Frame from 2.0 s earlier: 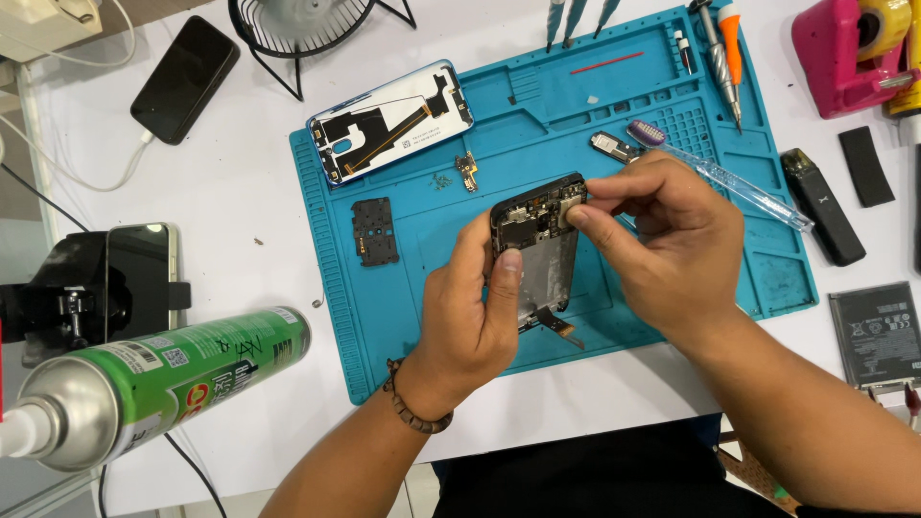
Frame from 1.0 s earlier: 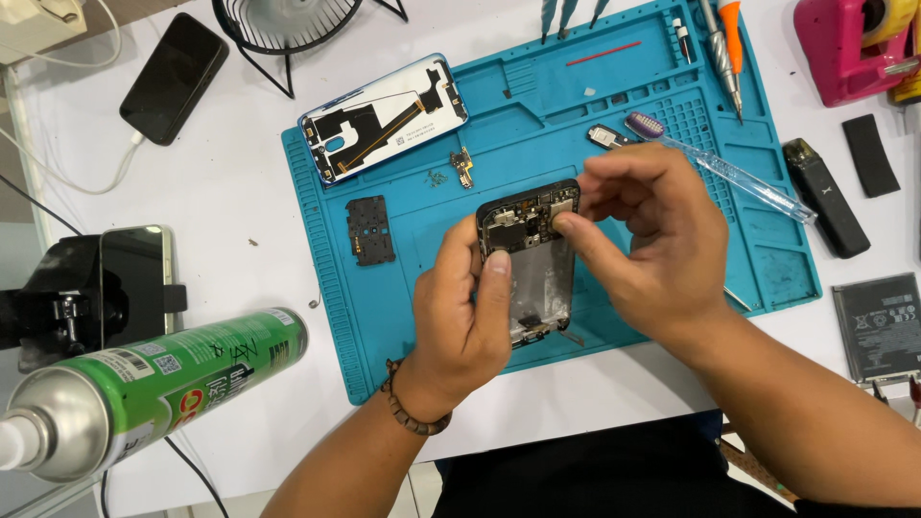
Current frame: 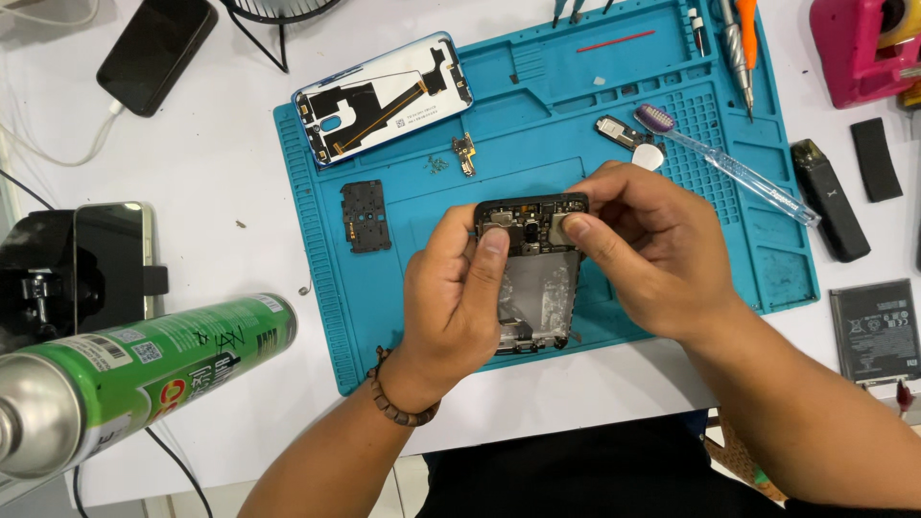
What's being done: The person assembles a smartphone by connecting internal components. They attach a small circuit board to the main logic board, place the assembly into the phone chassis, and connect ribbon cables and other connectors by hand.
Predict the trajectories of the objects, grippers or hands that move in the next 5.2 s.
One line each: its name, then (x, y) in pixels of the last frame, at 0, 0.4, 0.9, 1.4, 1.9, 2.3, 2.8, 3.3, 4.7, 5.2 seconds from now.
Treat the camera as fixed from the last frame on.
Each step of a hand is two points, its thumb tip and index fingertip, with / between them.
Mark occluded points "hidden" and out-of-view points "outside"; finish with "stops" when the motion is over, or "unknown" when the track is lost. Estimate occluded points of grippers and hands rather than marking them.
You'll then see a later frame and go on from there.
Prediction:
open smartphone chassis with logic board: (532, 273) (533, 275) (540, 280) (540, 277) (539, 263) (520, 237) (527, 248) (504, 211) (510, 280) (509, 280)
left hand: (497, 236)/(512, 241) (498, 237)/(511, 246) (509, 240)/(520, 215) (503, 239)/(516, 217) (486, 232)/(499, 208) (476, 226)/(471, 200) (491, 232)/(491, 186) (453, 218)/(438, 188) (303, 102)/(314, 86) (305, 103)/(317, 95)
right hand: (572, 217)/(562, 211) (574, 221)/(565, 215) (576, 214)/(562, 209) (579, 214)/(557, 199) (583, 216)/(566, 174) (557, 224)/(552, 177) (560, 217)/(546, 177) (512, 301)/(543, 154) (530, 321)/(504, 248) (531, 324)/(504, 248)

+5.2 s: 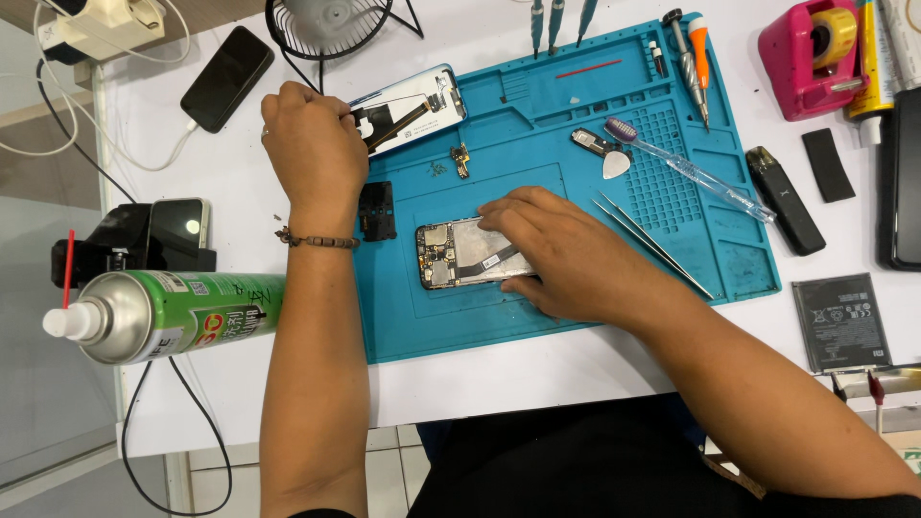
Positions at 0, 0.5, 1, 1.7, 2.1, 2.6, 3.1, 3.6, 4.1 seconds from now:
open smartphone chassis with logic board: (484, 249) (483, 250) (485, 250) (483, 250) (482, 250) (482, 250) (485, 243) (485, 243) (468, 233)
thin antenna cable: hidden hidden hidden (401, 89) (407, 85) (406, 85) (491, 111) (513, 190) (498, 190)
left hand: (337, 119)/(346, 114) (334, 146)/(339, 124) (373, 113)/(365, 102) (355, 124)/(374, 68) (353, 126)/(378, 70) (355, 118)/(379, 71) (422, 159)/(452, 127) (475, 197)/(496, 168) (445, 204)/(447, 214)
right hand: (507, 294)/(483, 227) (506, 295)/(481, 226) (506, 295)/(480, 224) (505, 295)/(479, 224) (505, 295)/(479, 225) (505, 296)/(477, 227) (528, 198)/(526, 162) (536, 181)/(530, 177) (544, 176)/(536, 173)

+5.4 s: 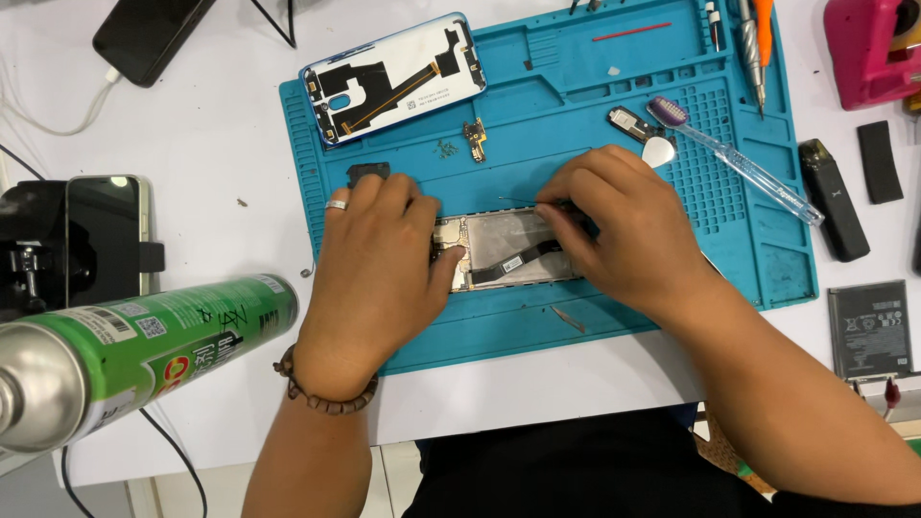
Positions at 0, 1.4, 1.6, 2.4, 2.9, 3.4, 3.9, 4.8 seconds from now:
open smartphone chassis with logic board: (501, 248) (501, 254) (502, 258) (525, 237) (526, 235) (529, 236) (535, 241) (532, 244)
left hand: (460, 251)/(428, 232) (462, 264)/(434, 240) (461, 271)/(439, 235) (500, 211)/(504, 190) (497, 216)/(501, 174) (505, 215)/(513, 213) (510, 230)/(513, 189) (508, 229)/(512, 202)
right hand: (542, 203)/(545, 201) (550, 192)/(552, 203) (551, 205)/(552, 201) (561, 200)/(566, 198) (559, 195)/(558, 202) (556, 203)/(560, 204) (556, 211)/(560, 213) (546, 223)/(554, 219)

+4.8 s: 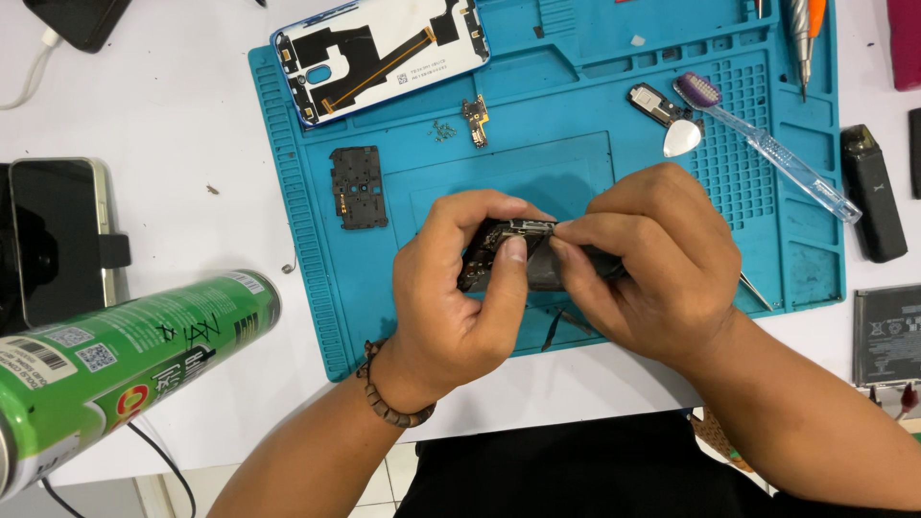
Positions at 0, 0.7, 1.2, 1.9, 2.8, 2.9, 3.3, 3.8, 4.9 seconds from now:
left hand: (515, 242)/(520, 209) (514, 244)/(520, 216) (512, 246)/(519, 218) (500, 250)/(512, 225) (512, 226)/(511, 201) (510, 227)/(509, 202) (507, 226)/(513, 198) (511, 225)/(502, 209) (519, 218)/(502, 193)
right hand: (559, 233)/(568, 228) (559, 239)/(564, 236) (556, 239)/(559, 238) (553, 240)/(549, 241) (548, 227)/(550, 225) (549, 224)/(548, 224) (562, 212)/(548, 230) (548, 219)/(548, 227) (553, 219)/(557, 218)

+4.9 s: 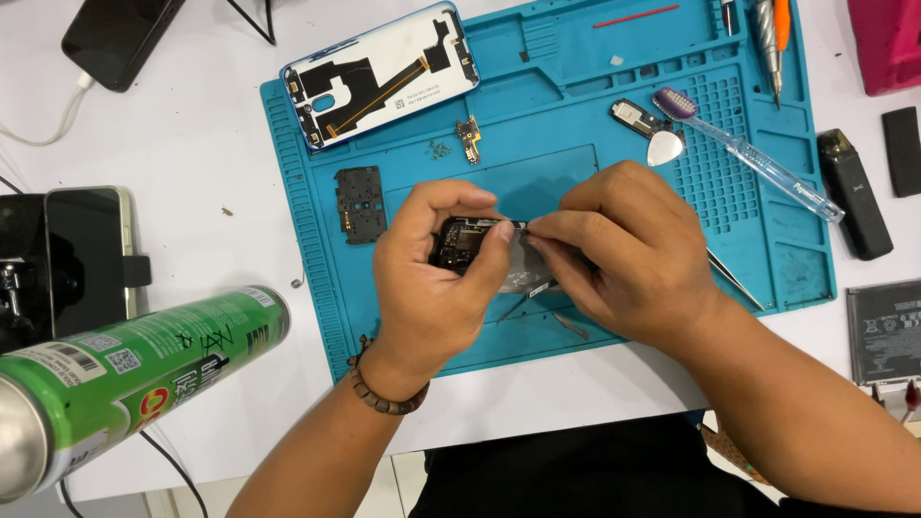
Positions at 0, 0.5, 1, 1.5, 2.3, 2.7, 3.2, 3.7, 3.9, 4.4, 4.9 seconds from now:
open smartphone chassis with logic board: (521, 255) (520, 247) (527, 257) (544, 229) (544, 275) (540, 279) (540, 286) (535, 298) (534, 298) (521, 236) (546, 170)
left hand: (506, 225)/(488, 202) (495, 219)/(491, 177) (505, 229)/(520, 233) (491, 217)/(499, 221) (530, 244)/(525, 267) (531, 240)/(535, 260) (531, 240)/(515, 275) (531, 242)/(513, 285) (530, 238)/(510, 284) (442, 198)/(452, 193) (521, 256)/(533, 213)
right hand: (537, 225)/(540, 224) (545, 219)/(552, 212) (538, 227)/(554, 190) (619, 181)/(596, 151) (613, 216)/(558, 207) (605, 222)/(563, 161) (602, 237)/(561, 184) (591, 259)/(548, 199) (587, 253)/(548, 193) (599, 231)/(551, 149) (580, 218)/(596, 129)

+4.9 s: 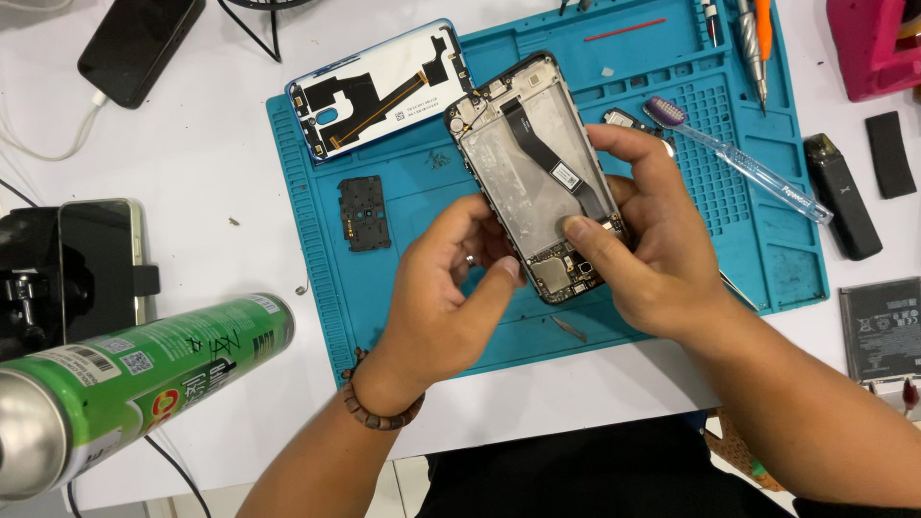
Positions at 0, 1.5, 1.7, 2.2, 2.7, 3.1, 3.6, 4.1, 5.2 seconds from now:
open smartphone chassis with logic board: (537, 177) (533, 179) (534, 179) (530, 181) (527, 190) (518, 201) (511, 211) (508, 218) (497, 223)
left hand: (515, 259)/(526, 218) (514, 254)/(521, 229) (515, 252)/(522, 227) (514, 254)/(519, 234) (497, 247)/(504, 255) (478, 242)/(487, 237) (456, 232)/(471, 257) (440, 224)/(452, 244) (435, 213)/(446, 231)
right hand: (570, 222)/(584, 138) (562, 228)/(584, 144) (563, 228)/(589, 142) (561, 230)/(587, 145) (556, 238)/(576, 151) (550, 248)/(565, 162) (541, 261)/(554, 171) (540, 266)/(553, 175) (527, 273)/(541, 172)

